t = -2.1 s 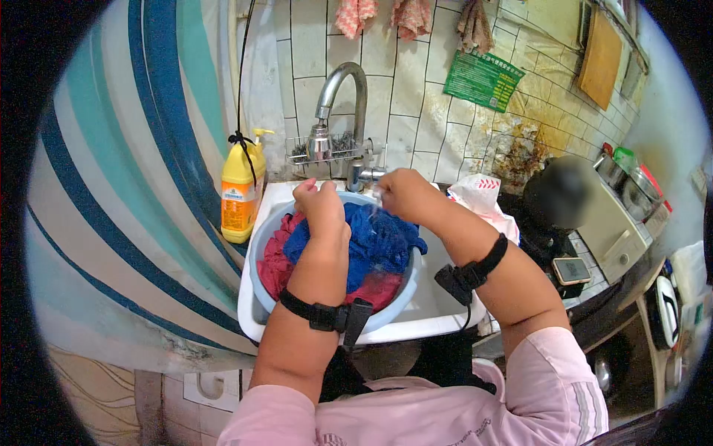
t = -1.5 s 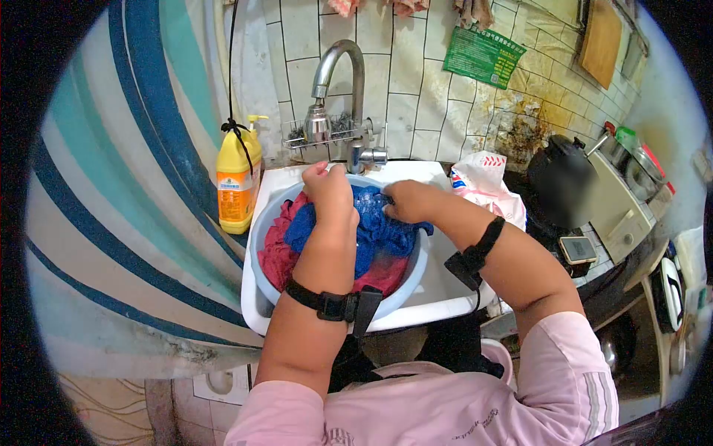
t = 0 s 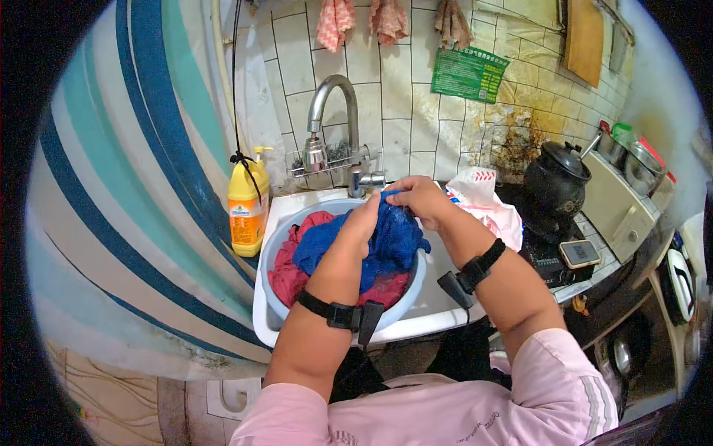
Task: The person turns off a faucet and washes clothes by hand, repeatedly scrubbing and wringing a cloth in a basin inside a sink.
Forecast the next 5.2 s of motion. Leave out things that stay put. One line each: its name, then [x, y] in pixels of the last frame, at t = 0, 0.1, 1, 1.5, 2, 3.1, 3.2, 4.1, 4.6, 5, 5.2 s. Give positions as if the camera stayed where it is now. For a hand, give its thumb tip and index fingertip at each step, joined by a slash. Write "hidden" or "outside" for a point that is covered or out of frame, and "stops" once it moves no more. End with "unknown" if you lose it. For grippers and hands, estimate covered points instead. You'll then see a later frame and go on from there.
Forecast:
blue cloth: [379, 241] [382, 241] [383, 232] [378, 243] [359, 245] [384, 237] [388, 236] [378, 238] [377, 237] [341, 242] [344, 241]
left hand: [377, 191]/[379, 205] [390, 190]/[393, 206] [372, 186]/[372, 188] [372, 189]/[372, 197] [348, 194]/[344, 193] [388, 199]/[395, 211] [395, 209]/[393, 219] [359, 189]/[369, 192] [351, 183]/[358, 188] [376, 197]/[388, 200] [387, 198]/[384, 206]
right hand: [387, 202]/[384, 196] [393, 193]/[388, 185] [391, 204]/[390, 188] [395, 195]/[403, 195] [375, 278]/[360, 264] [406, 185]/[404, 182] [419, 178]/[418, 174] [405, 190]/[401, 192] [387, 197]/[390, 199] [377, 194]/[391, 194] [396, 192]/[406, 194]

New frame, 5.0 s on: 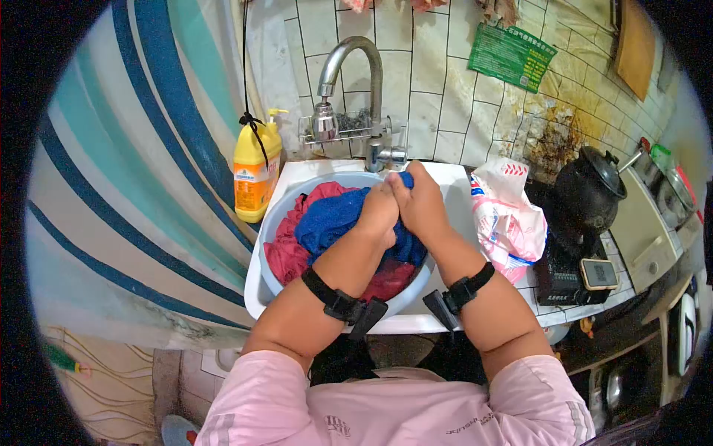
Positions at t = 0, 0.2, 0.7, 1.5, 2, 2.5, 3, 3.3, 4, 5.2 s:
blue cloth: [345, 221] [350, 219] [345, 218] [375, 210] [394, 211] [390, 208] [389, 212] [388, 220] [347, 218] [340, 219]
left hand: [393, 176]/[405, 180] [404, 178]/[400, 186] [394, 172]/[400, 183] [338, 152]/[337, 159] [409, 176]/[394, 184] [391, 166]/[394, 170] [385, 167]/[383, 173] [405, 179]/[402, 188] [396, 177]/[397, 185] [388, 173]/[403, 178]
right hand: [392, 173]/[408, 175] [415, 172]/[426, 176] [402, 175]/[409, 177] [412, 202]/[413, 192] [444, 165]/[441, 154] [430, 169]/[427, 159] [429, 175]/[423, 163] [437, 169]/[441, 162] [407, 180]/[413, 178] [394, 186]/[405, 183]

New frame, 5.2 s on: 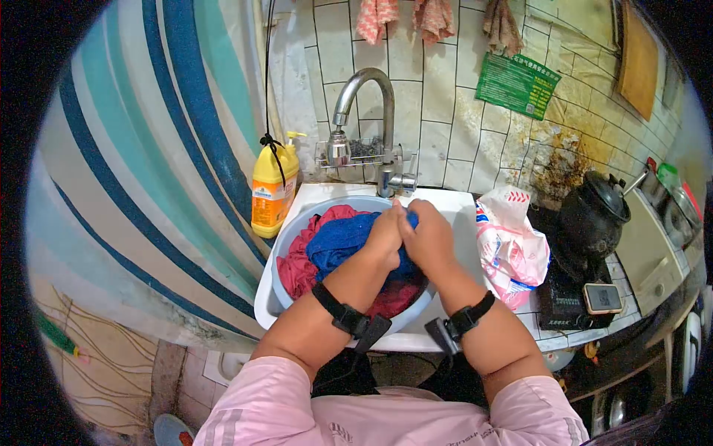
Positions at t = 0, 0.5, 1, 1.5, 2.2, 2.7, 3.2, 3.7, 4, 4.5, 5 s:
left hand: [397, 199]/[411, 204] [402, 195]/[412, 204] [399, 199]/[416, 207] [399, 197]/[404, 204] [405, 199]/[410, 206] [403, 202]/[409, 211] [400, 198]/[415, 206] [409, 200]/[414, 207] [403, 200]/[416, 204] [407, 198]/[416, 208] [412, 202]/[420, 210]
right hand: [401, 211]/[412, 208] [414, 209]/[413, 213] [404, 209]/[412, 212] [411, 212]/[419, 213] [416, 206]/[423, 212] [416, 201]/[421, 209] [399, 217]/[408, 221] [419, 206]/[425, 212] [395, 215]/[407, 222] [417, 207]/[424, 214] [421, 204]/[426, 213]

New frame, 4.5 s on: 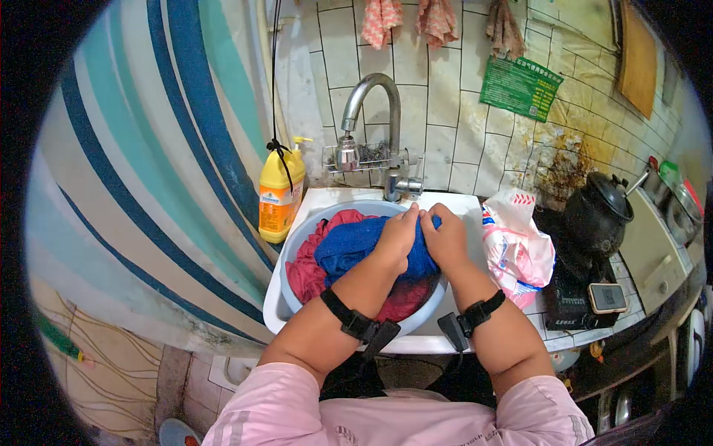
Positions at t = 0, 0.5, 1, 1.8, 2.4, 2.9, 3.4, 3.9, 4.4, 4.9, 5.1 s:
right hand: [424, 211]/[431, 217] [428, 207]/[433, 216] [429, 206]/[431, 216] [418, 209]/[426, 216] [410, 215]/[421, 224] [406, 220]/[417, 228] [419, 212]/[425, 222] [429, 208]/[434, 217] [428, 204]/[433, 214] [414, 213]/[421, 220] [427, 208]/[432, 215]

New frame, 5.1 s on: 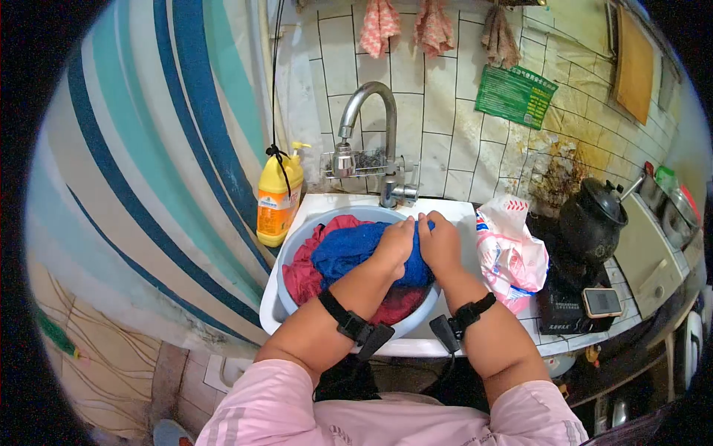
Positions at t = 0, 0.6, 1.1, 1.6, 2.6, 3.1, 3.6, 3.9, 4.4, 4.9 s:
blue cloth: [355, 249] [355, 248] [351, 247] [352, 247] [354, 248] [354, 246] [354, 246] [352, 248] [383, 248] [397, 245]
left hand: [410, 213]/[417, 220] [409, 211]/[416, 220] [402, 211]/[419, 220] [408, 209]/[417, 216] [410, 212]/[420, 221] [410, 212]/[419, 222] [415, 209]/[419, 217] [388, 199]/[404, 208] [365, 187]/[381, 193] [407, 201]/[408, 208]
right hand: [421, 214]/[427, 221] [419, 212]/[426, 221] [404, 226]/[410, 231] [413, 219]/[419, 228] [421, 214]/[425, 223] [424, 212]/[430, 222] [422, 213]/[428, 222] [413, 225]/[422, 222] [404, 232]/[419, 201] [441, 203]/[441, 199]

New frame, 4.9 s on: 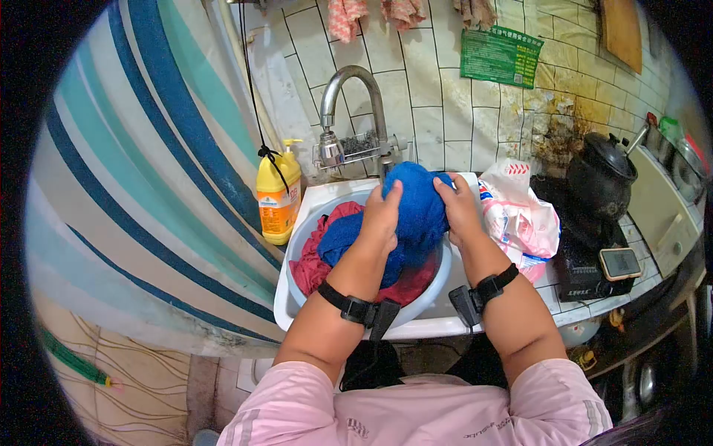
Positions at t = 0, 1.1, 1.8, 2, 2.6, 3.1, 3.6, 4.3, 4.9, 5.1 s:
blue cloth: [399, 225] [394, 241] [380, 243] [383, 241] [373, 231] [361, 233] stops
left hand: [403, 180]/[406, 186] [382, 178]/[402, 192] [367, 175]/[370, 180] [372, 176]/[373, 182] [412, 186]/[429, 197] [400, 187]/[413, 196] [404, 188]/[413, 198] [408, 189]/[420, 197] stops
right hand: [437, 177]/[437, 172] [405, 210]/[411, 209] [407, 269]/[394, 255] [409, 286]/[400, 273] [429, 182]/[431, 178] [414, 190]/[423, 197] [415, 188]/[421, 195] [420, 187]/[426, 192] [414, 191]/[421, 196] [421, 192]/[427, 198]

